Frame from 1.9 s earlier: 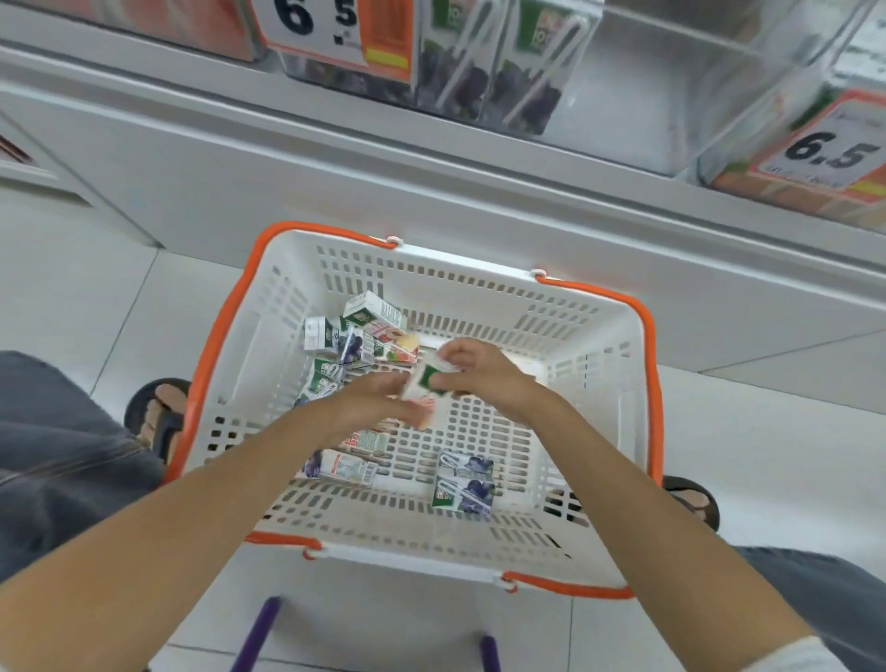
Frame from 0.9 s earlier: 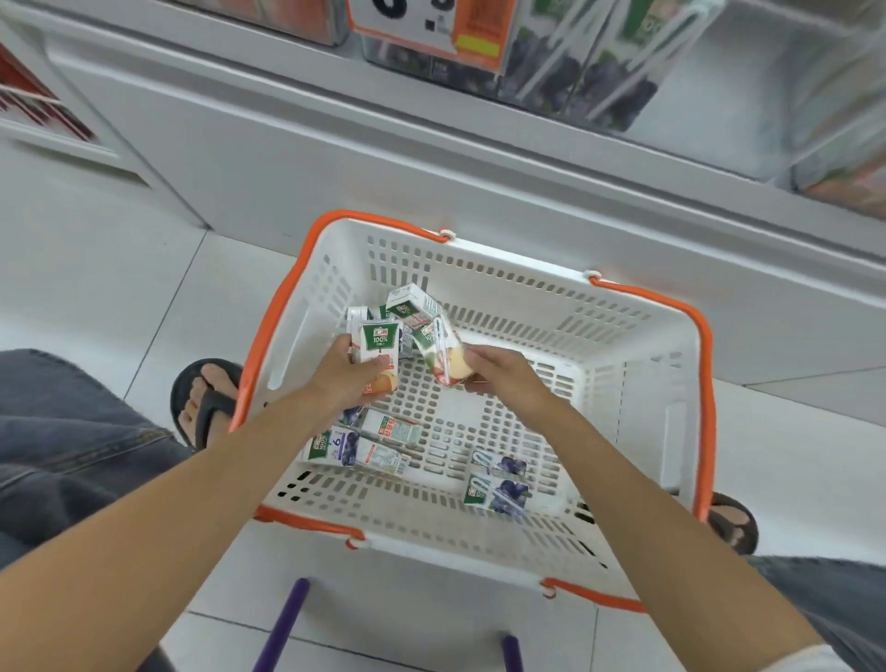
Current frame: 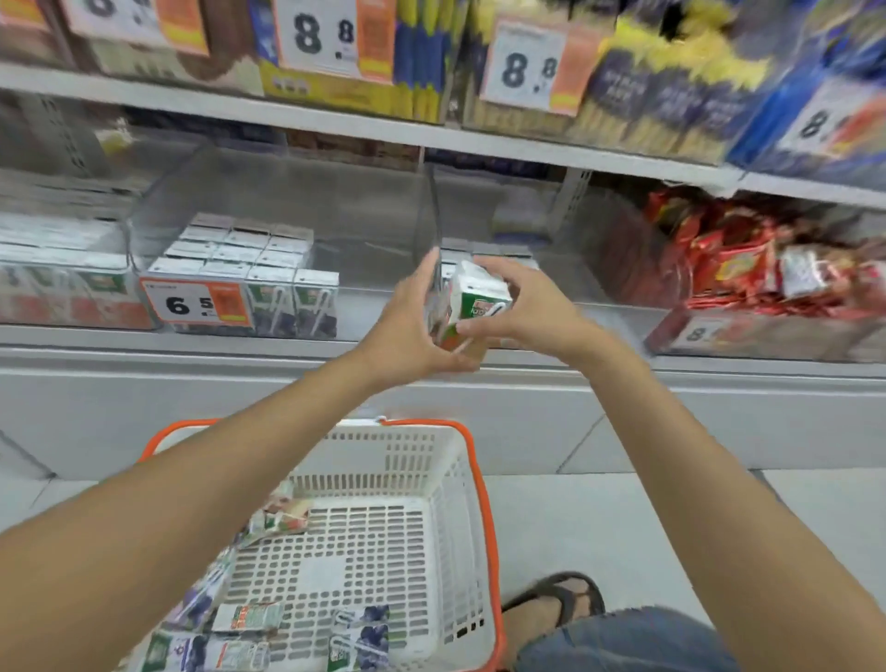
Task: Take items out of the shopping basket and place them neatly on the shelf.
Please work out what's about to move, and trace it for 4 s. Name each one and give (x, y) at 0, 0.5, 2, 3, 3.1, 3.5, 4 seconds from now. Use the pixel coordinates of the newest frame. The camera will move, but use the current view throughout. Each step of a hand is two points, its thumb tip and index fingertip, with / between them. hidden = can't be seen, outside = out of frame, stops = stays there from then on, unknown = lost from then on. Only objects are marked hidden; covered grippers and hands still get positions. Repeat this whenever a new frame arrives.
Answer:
orange juice carton: (451, 308) (575, 269) hidden hidden hidden hidden hidden
orange juice carton: (476, 310) (576, 284) hidden hidden hidden hidden hidden
grape juice carton: (361, 618) hidden (355, 629) (311, 333) (311, 270) (336, 225) hidden
grape juice carton: (359, 648) hidden (361, 659) (330, 341) (329, 278) (340, 232) hidden
left hand: (482, 363)/(437, 254) (473, 315)/(422, 220) (253, 590)/(245, 570) (336, 383)/(327, 320) (337, 328)/(314, 253) (287, 296)/(261, 244) (258, 300)/(254, 262)
right hand: (456, 331)/(463, 271) (562, 298)/(562, 259) (344, 668)/(355, 619) (315, 357)/(315, 311) (319, 299)/(324, 247) (321, 236)/(349, 190) (276, 261)/(306, 218)

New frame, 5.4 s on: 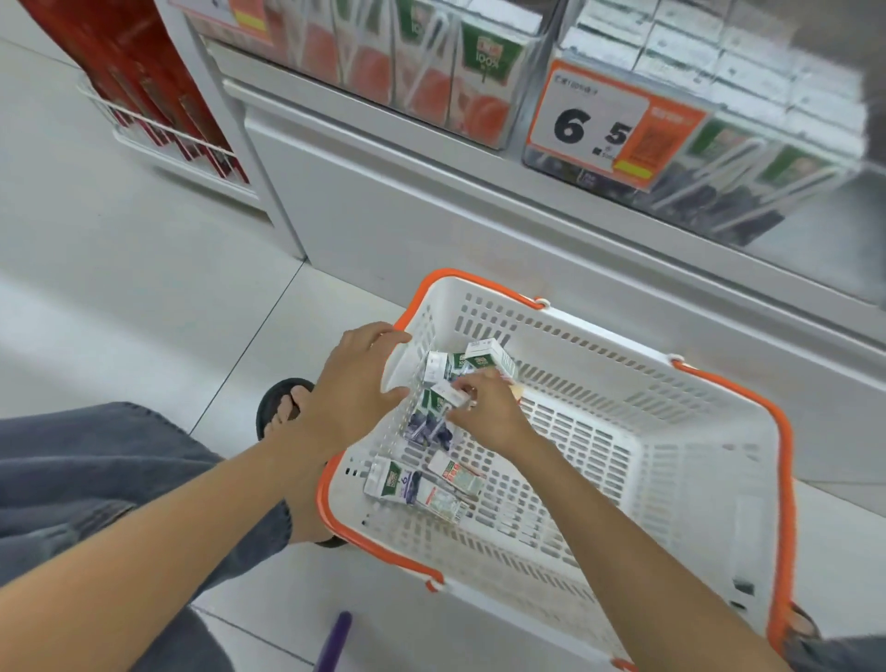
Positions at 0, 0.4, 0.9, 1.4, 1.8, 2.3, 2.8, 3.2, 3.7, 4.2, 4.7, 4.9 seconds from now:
grape juice carton: (440, 406) (419, 363) (427, 366) (659, 312) outside outside (831, 48) (831, 48) (831, 48) (831, 48) (831, 48) hidden
grape juice carton: (392, 481) (392, 481) (466, 416) (696, 337) outside outside (842, 5) outside (856, 207) stops
left hand: (408, 388)/(407, 333) (426, 397)/(422, 357) (436, 396)/(430, 348) (707, 406)/(674, 315) outside (797, 166)/(767, 21) (798, 162)/(772, 25) (801, 162)/(770, 25) (799, 164)/(763, 27) (610, 273)/(603, 240) (424, 375)/(416, 345) (432, 380)/(435, 355)
right hand: (446, 412)/(451, 387) (424, 449)/(431, 385) (459, 424)/(460, 394) (712, 317)/(695, 280) outside (877, 14)/outside outside outside (845, 25)/(847, 18) (717, 206)/(696, 196) (482, 389)/(503, 360) (487, 373)/(498, 367)

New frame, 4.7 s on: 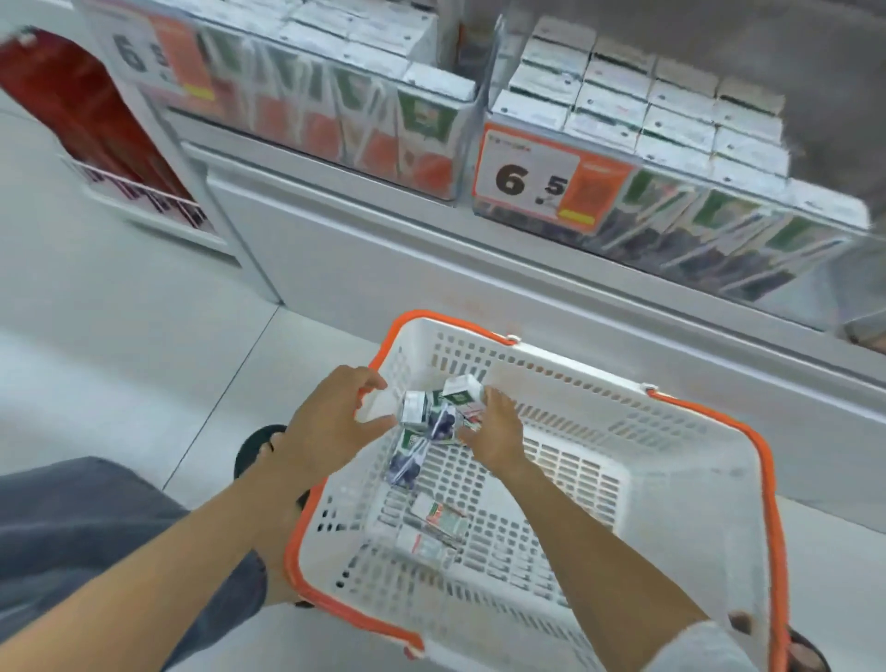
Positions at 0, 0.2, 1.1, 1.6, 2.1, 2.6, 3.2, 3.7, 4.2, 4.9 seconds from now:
peach juice carton: (464, 395) (465, 398) (412, 459) (637, 416) outside outside outside outside (452, 48) (450, 60)
orange juice carton: (439, 517) (439, 517) (461, 479) (742, 432) outside outside hidden hidden hidden hidden
left hand: (394, 421)/(385, 391) (402, 426)/(405, 400) (417, 459)/(413, 437) (676, 411)/(654, 384) outside outside outside (464, 55)/outside (381, 64)/(369, 28) (380, 81)/(350, 33)
right hand: (461, 427)/(481, 396) (465, 410)/(477, 402) (471, 474)/(467, 469) (726, 426)/(716, 387) outside outside outside outside (437, 65)/(450, 19) (422, 33)/outside

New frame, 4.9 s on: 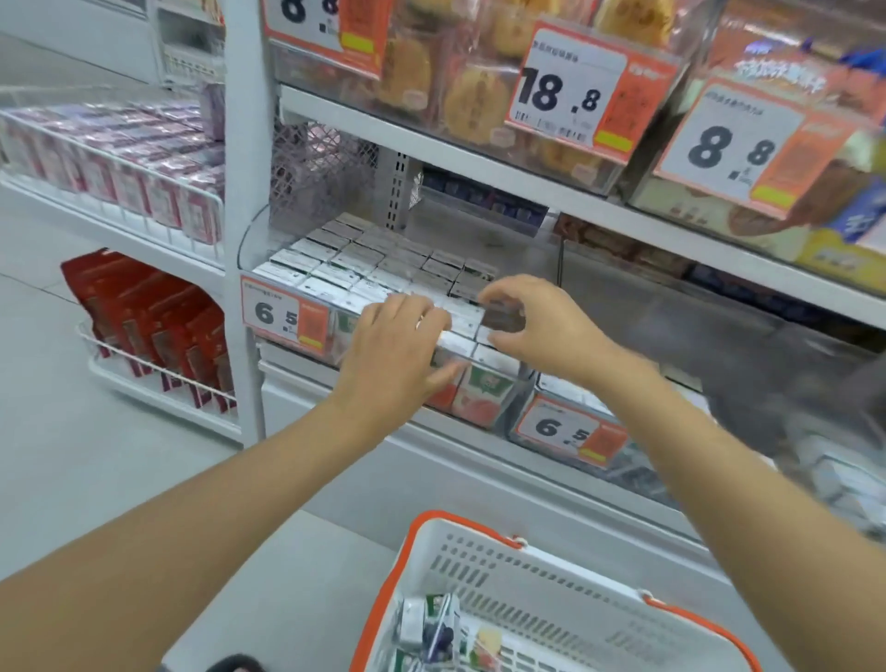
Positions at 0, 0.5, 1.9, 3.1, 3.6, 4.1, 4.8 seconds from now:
grape juice carton: (442, 628) (442, 628) (383, 582) (693, 484) (793, 368) (708, 410) (726, 408)
grape juice carton: (411, 622) (411, 622) (424, 623) (801, 558) (807, 401) (726, 433) (738, 432)
left hand: (466, 361)/(445, 328) (436, 597)/(431, 580) (408, 598)/(403, 566) (793, 621)/(749, 498) (788, 481)/(752, 361) (687, 469)/(655, 377) (480, 592)/(471, 548)
right hand: (491, 333)/(480, 303) (501, 633)/(497, 641) (407, 659)/(420, 603) (820, 584)/(756, 453) (811, 419)/(835, 369) (702, 424)/(697, 397) (514, 647)/(510, 610)

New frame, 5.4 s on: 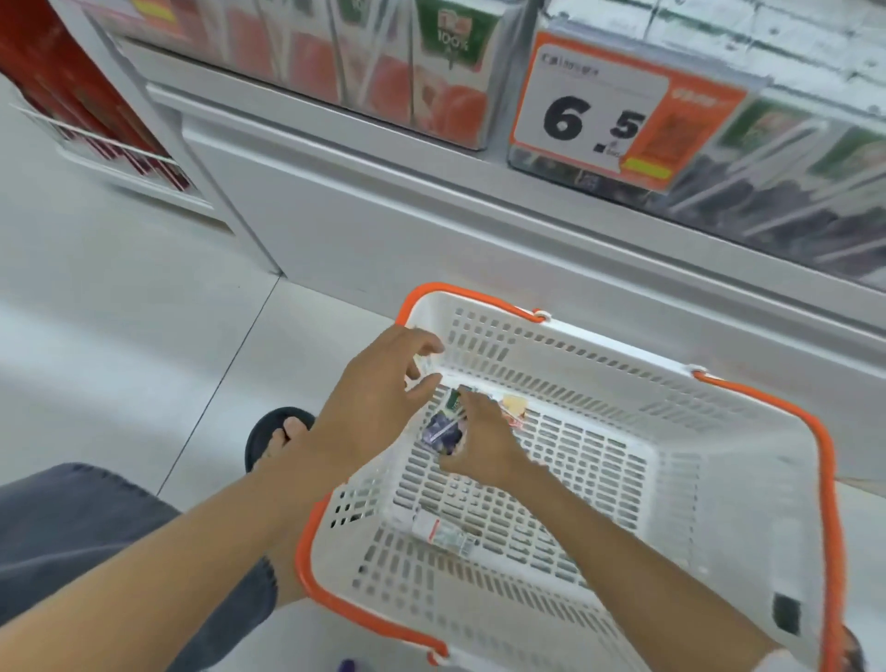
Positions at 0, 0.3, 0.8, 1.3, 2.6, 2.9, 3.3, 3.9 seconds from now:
grape juice carton: (446, 423) (489, 408) (439, 405) (716, 354) outside outside outside outside
orange juice carton: (509, 412) (509, 412) (498, 414) (800, 370) outside outside hidden hidden
left hand: (437, 375)/(443, 349) (504, 428)/(495, 425) (452, 438)/(441, 410) (753, 430)/(712, 362) outside outside outside outside
right hand: (439, 457)/(456, 394) (490, 457)/(495, 361) (500, 430)/(510, 410) (766, 408)/(851, 307) outside outside outside outside

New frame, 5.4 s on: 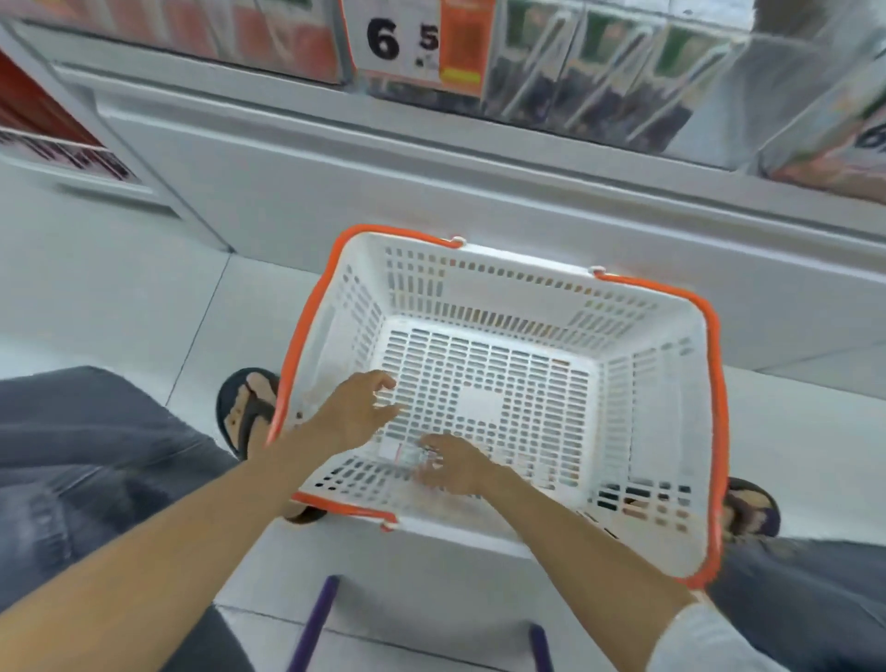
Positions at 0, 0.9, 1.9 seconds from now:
orange juice carton: (407, 453) (674, 233) outside
left hand: (398, 406)/(393, 385) (679, 301)/(653, 254) outside
right hand: (414, 479)/(421, 445) (667, 265)/(689, 188) outside

